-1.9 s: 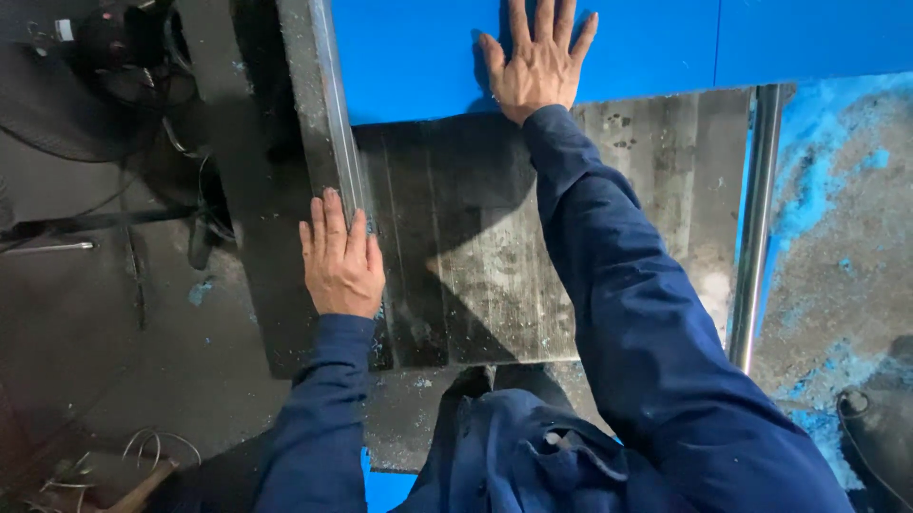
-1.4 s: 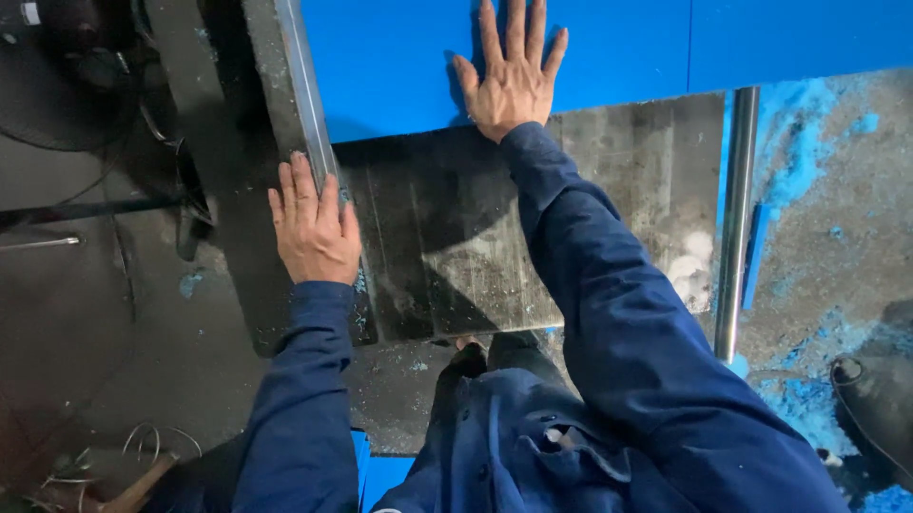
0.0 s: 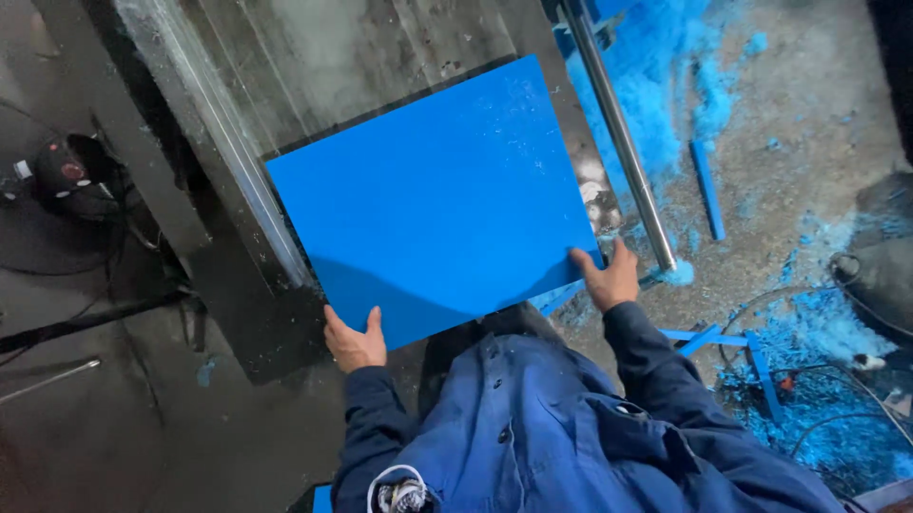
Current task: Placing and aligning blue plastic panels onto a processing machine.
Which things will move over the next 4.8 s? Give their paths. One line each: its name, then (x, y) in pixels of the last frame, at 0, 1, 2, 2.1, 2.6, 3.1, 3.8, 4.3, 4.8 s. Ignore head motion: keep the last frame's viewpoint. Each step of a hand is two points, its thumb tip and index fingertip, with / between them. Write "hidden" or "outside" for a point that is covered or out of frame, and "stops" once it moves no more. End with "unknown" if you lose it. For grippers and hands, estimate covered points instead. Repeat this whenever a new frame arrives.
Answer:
blue plastic panel: (435, 204) (554, 89) outside outside stops
left hand: (374, 309)/(326, 307) (495, 227)/(464, 222) outside (683, 10)/outside (369, 184)/(353, 174) (308, 247)/(276, 232) (305, 212)/(263, 198) stops
right hand: (574, 255)/(610, 240) (714, 95)/(711, 103) (696, 71)/(697, 66) (672, 103)/(673, 97) (575, 211)/(607, 169) (447, 238)/(445, 183) (433, 227)/(433, 163) stops

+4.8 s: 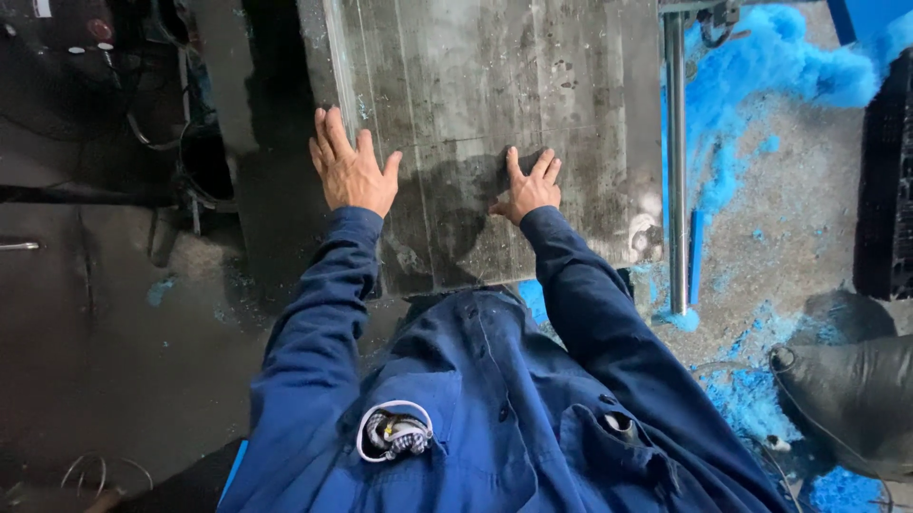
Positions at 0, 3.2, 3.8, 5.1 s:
blue plastic panel flecked with shavings: hidden hidden outside (484, 29)
left hand: (397, 154)/(362, 134) (378, 107)/(348, 71) (392, 61)/(388, 15) (436, 111)/(427, 57)

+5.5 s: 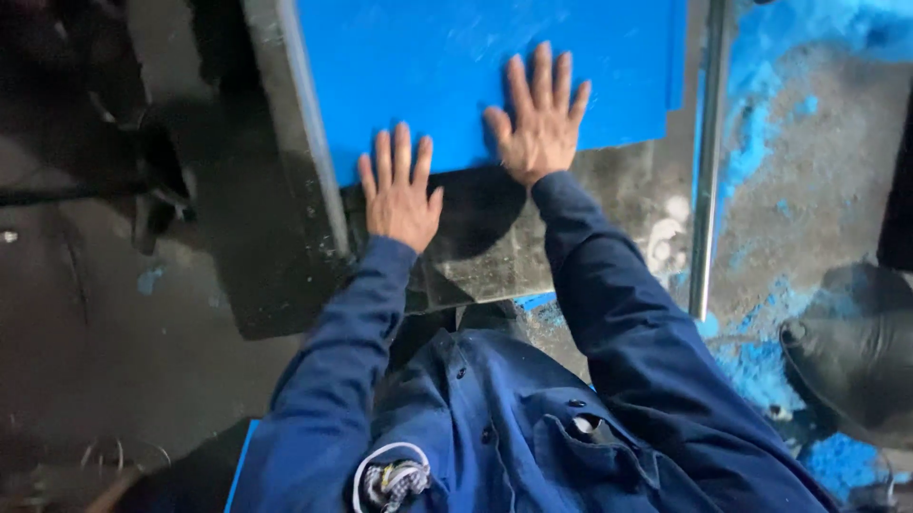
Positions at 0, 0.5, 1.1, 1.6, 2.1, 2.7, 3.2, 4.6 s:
blue plastic panel flecked with shavings: (485, 68) (512, 144) (535, 169) (519, 189) (549, 199) (612, 193) (782, 200) outside
narrow blue plastic offcut strip: (678, 54) (678, 54) (677, 65) (698, 308) stops
left hand: (441, 193)/(426, 137) (472, 317)/(448, 272) (413, 306)/(372, 283) (377, 271)/(342, 256) (416, 295)/(397, 289) (436, 254)/(423, 260) (542, 209)/(528, 208) (571, 276)/(571, 265)
right hand: (491, 108)/(520, 58) (559, 228)/(581, 192) (695, 124)/(700, 130) (631, 280)/(617, 280) (631, 264)/(610, 269) (666, 266)/(644, 273) (803, 274)/(782, 277) (697, 306)/(693, 292)

